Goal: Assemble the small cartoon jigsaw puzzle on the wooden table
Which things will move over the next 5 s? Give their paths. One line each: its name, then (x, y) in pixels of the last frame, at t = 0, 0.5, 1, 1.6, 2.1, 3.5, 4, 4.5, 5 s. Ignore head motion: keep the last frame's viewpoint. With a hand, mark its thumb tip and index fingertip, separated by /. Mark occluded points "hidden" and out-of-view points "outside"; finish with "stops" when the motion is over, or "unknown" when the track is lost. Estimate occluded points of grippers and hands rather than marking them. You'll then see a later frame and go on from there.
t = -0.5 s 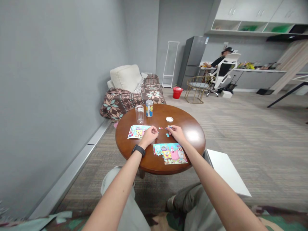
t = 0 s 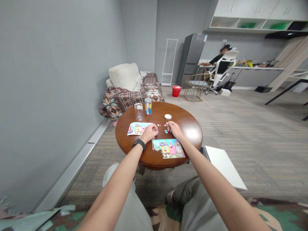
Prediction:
left hand: (155, 133)/(157, 132) (157, 133)/(157, 131) (156, 132)/(157, 130) (158, 131)/(157, 130) (157, 131)/(157, 129) (156, 126)/(156, 128) (157, 128)/(156, 127) stops

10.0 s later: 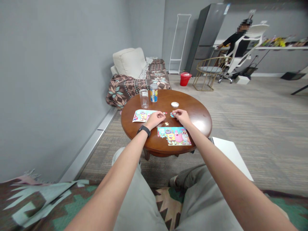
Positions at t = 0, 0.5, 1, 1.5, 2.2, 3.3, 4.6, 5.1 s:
small pale patterned jigsaw piece: (167, 124) (168, 123) (165, 117) (165, 117) (163, 115) (163, 114) hidden hidden
left hand: (165, 118)/(165, 118) (169, 124)/(167, 123) (166, 118)/(163, 118) (165, 119)/(161, 115) (163, 118)/(162, 116) (163, 115)/(162, 116) (163, 117)/(165, 116) (164, 120)/(165, 118)

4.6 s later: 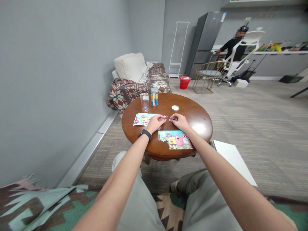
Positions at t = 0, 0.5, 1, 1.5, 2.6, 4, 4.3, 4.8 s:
left hand: (164, 121)/(165, 120) (165, 123)/(166, 121) (165, 123)/(167, 122) (165, 123)/(167, 122) (162, 115)/(163, 119) (162, 141)/(164, 142) (162, 142)/(164, 143) (165, 145)/(166, 143)
right hand: (171, 120)/(170, 119) (170, 120)/(169, 121) (169, 121)/(171, 119) (170, 121)/(168, 119) (173, 116)/(175, 115) (167, 137)/(167, 138) (166, 139)/(166, 141) (168, 135)/(167, 137)

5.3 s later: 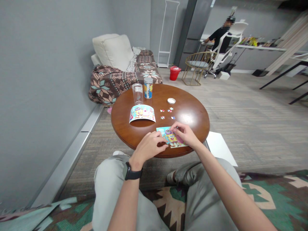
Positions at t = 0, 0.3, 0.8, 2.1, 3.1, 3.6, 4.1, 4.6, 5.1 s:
left hand: (166, 146)/(166, 144) (165, 143)/(165, 138) (166, 140)/(163, 140) (163, 118)/(163, 118) (164, 121)/(164, 120) (163, 117)/(164, 114) (164, 116)/(164, 119) (165, 119)/(165, 120) (164, 119)/(164, 119)
right hand: (171, 129)/(170, 131) (182, 123)/(180, 122) (185, 123)/(180, 121) (184, 123)/(185, 121) (175, 112)/(172, 110) (170, 115)/(167, 111) stops

